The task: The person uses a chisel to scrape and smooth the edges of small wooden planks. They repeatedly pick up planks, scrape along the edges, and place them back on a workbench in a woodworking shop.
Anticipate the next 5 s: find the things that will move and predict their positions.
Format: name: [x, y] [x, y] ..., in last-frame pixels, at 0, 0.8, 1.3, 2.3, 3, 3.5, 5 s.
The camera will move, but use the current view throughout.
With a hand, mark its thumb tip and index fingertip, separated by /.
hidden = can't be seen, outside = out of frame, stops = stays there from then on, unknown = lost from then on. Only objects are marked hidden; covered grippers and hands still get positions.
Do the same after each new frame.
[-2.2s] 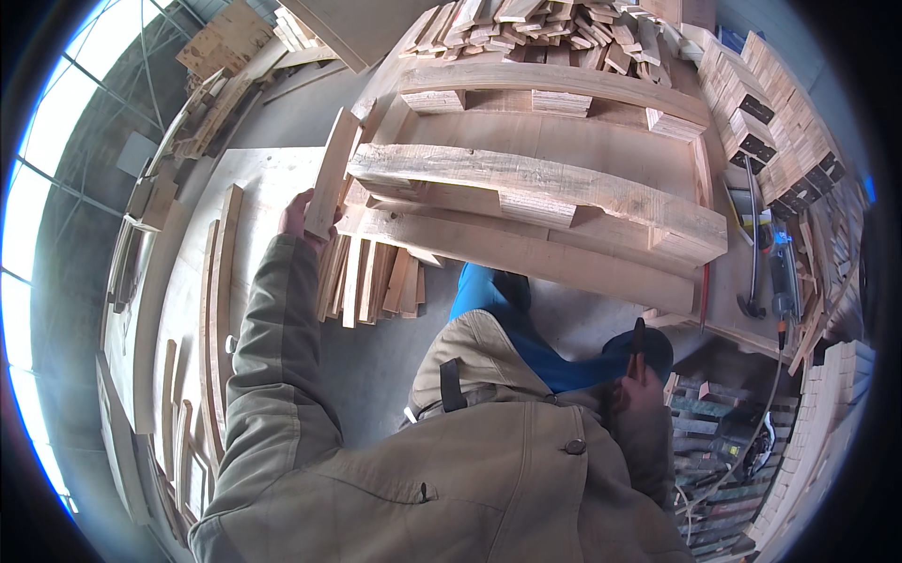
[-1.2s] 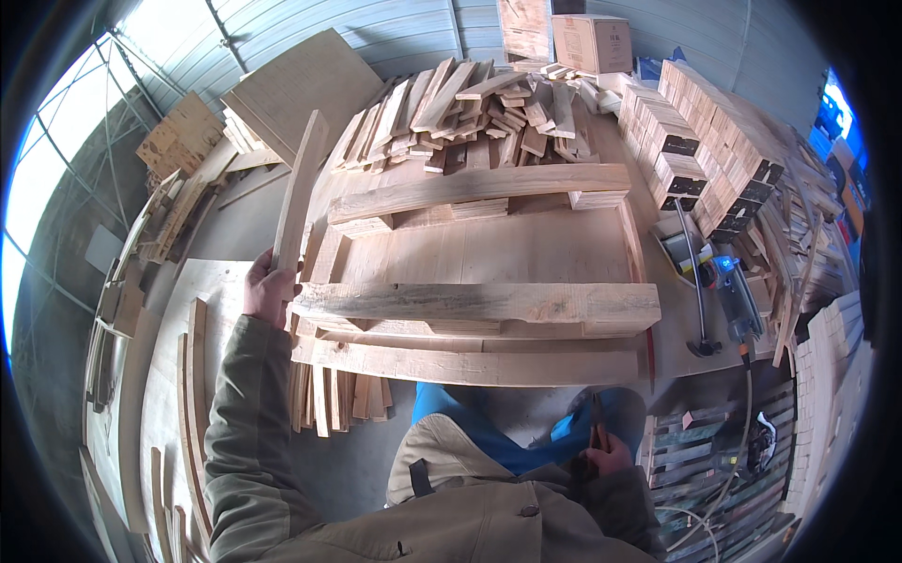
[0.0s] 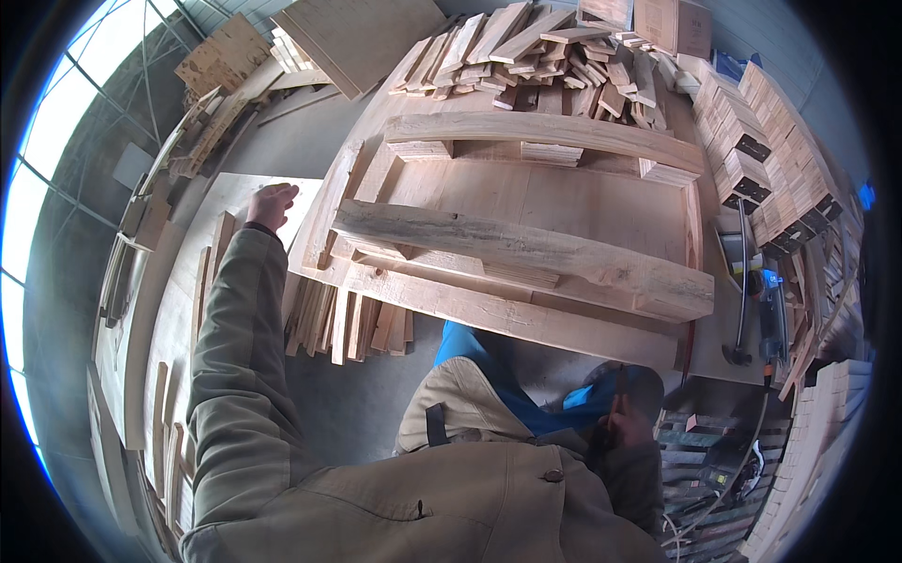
rough-sawn wooden plank with chipped end: [338, 201] [338, 197] [336, 196] [334, 195] [309, 189] [509, 272] [570, 367]
left hand: [294, 185]/[292, 186] [336, 258]/[311, 227] [335, 253]/[309, 228] [329, 244]/[311, 224] [291, 224]/[298, 213] [405, 383]/[443, 338] [490, 424]/[522, 382]
right hand: [616, 416]/[613, 404] [618, 417]/[615, 406] [618, 417]/[615, 406] [617, 418]/[615, 407] [614, 417]/[614, 405] [602, 423]/[605, 406] [622, 427]/[629, 418]

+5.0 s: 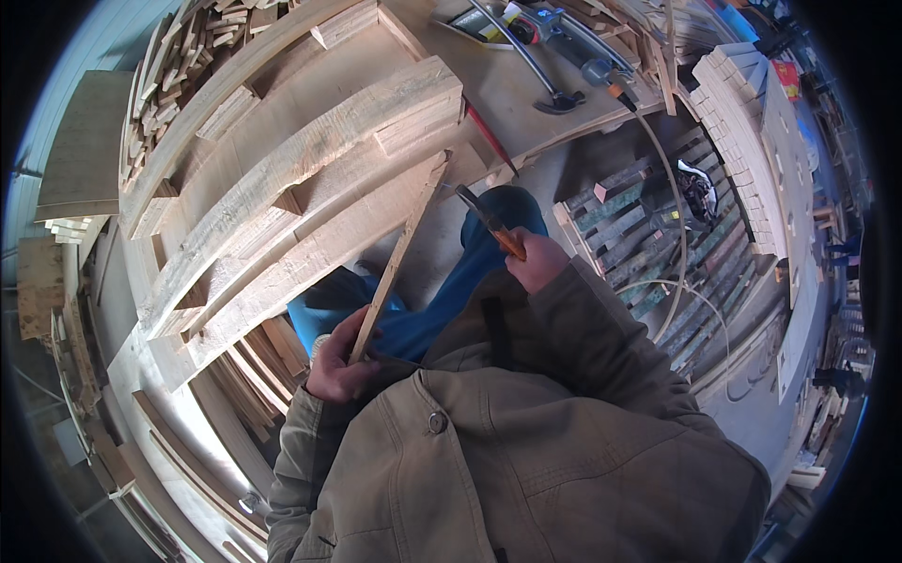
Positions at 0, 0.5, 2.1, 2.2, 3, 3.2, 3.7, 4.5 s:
orange-handled pliers: [495, 227] [491, 217] [494, 231] [493, 232] [449, 269] [453, 264] [468, 260] [479, 246]
left hand: [374, 369]/[369, 308] [371, 368]/[365, 307] [368, 364]/[366, 307] [368, 364]/[367, 305] [375, 363]/[379, 305] [374, 365]/[382, 310] [368, 374]/[387, 335] [367, 377]/[388, 335]
right hand: [508, 259]/[507, 246] [517, 245]/[516, 225] [512, 267]/[511, 251] [511, 269]/[510, 253] [460, 307]/[461, 293] [465, 302]/[466, 290] [487, 294]/[477, 276] [490, 288]/[481, 279]

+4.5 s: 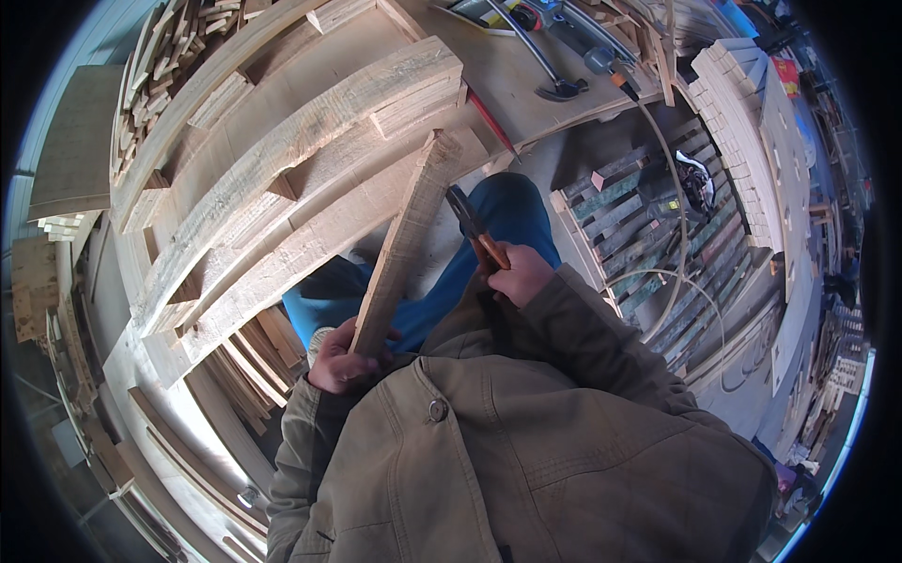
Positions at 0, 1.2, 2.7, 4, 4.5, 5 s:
rough-sawn wooden plank with chipped end: [402, 245] [377, 265] stops
orange-handled pliers: [479, 234] [490, 226] [487, 186] [457, 223] [463, 193] [472, 164]
left hand: [367, 369]/[387, 325] [336, 351]/[361, 333] [339, 338]/[340, 339] stops
right hand: [490, 276]/[481, 268] [507, 264]/[497, 252] [508, 250]/[492, 193] [504, 253]/[476, 210] [504, 239]/[484, 195] [500, 219]/[490, 177]

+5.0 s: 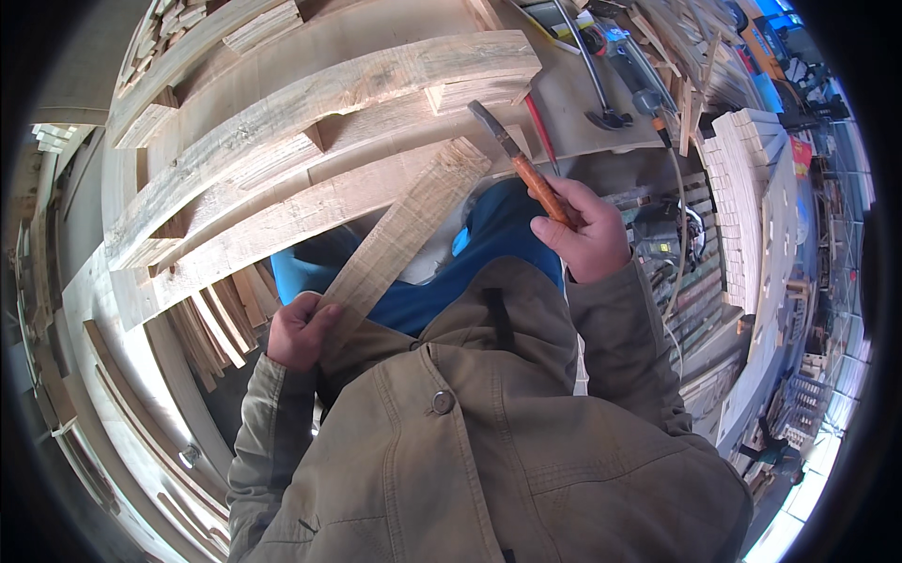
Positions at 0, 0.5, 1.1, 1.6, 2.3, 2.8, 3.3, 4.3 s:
orange-handled pliers: [521, 165] [524, 160] [486, 196] [485, 194] [504, 163] [501, 172] [495, 181] [482, 192]
right hand: [536, 225]/[534, 182] [536, 218]/[529, 181] [509, 232]/[504, 196] [507, 236]/[503, 202] [526, 234]/[519, 191] [523, 237]/[513, 197] [517, 238]/[511, 200] [510, 237]/[505, 205]

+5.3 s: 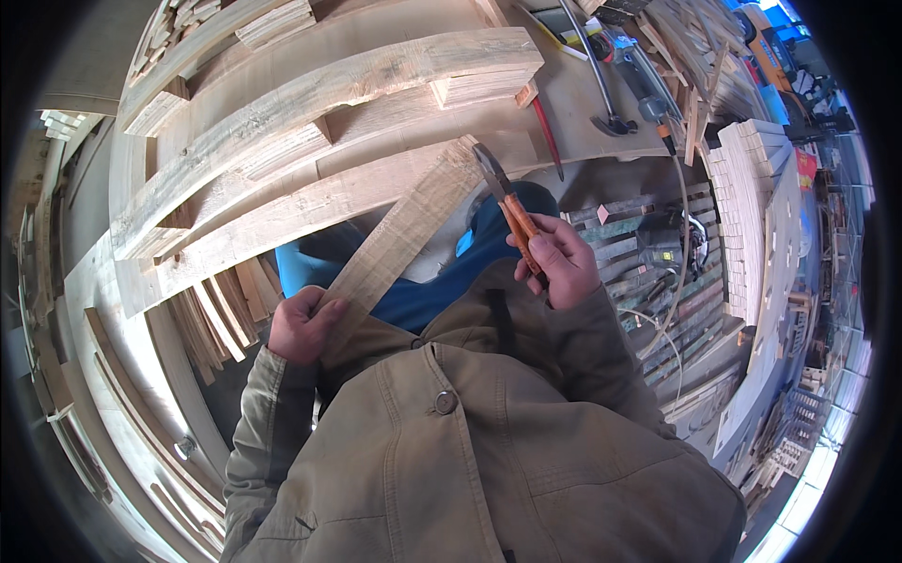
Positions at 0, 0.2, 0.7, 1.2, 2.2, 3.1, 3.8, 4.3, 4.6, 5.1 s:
rough-sawn wooden plank with chipped end: [395, 236] [397, 235] [393, 239] [396, 222] outside stops
orange-handled pliers: [510, 205] [528, 198] [526, 206] [539, 203] [507, 205] [500, 194] [541, 173] [560, 118] [566, 106] [566, 97]
left hand: [340, 304]/[331, 308] [346, 311]/[333, 307] [331, 341]/[331, 309] [307, 333]/[306, 299] [148, 3]/[165, 4] [234, 169]/[214, 122] [265, 164]/[234, 109] [270, 160]/[237, 106] stops
right hand: [538, 234]/[522, 217] [552, 229]/[534, 215] [547, 233]/[533, 222] [550, 243]/[542, 223] [523, 245]/[518, 230] [504, 237]/[510, 217] [546, 229]/[550, 198] [561, 194]/[564, 167] [567, 176]/[567, 150] [586, 151]/[583, 120]

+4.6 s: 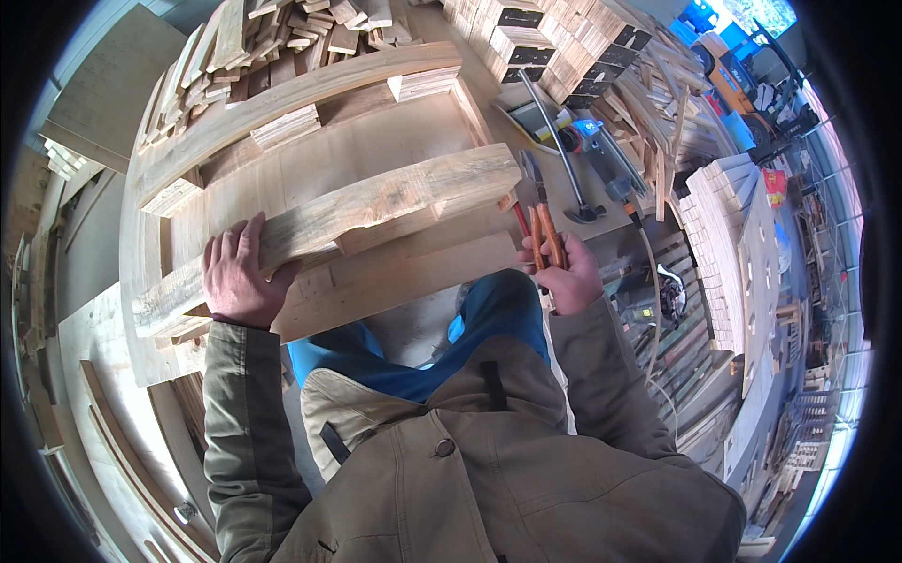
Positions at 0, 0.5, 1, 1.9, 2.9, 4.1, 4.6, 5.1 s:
orange-handled pliers: [541, 210] [541, 198] [534, 184] [531, 184] [538, 180] [542, 162] [541, 159] [543, 167]
right hand: [544, 272]/[543, 249] [560, 244]/[557, 217] [562, 231]/[554, 203] [558, 233]/[538, 173] [577, 227]/[544, 168] [580, 203]/[542, 151] [583, 202]/[545, 151] [577, 210]/[545, 155]

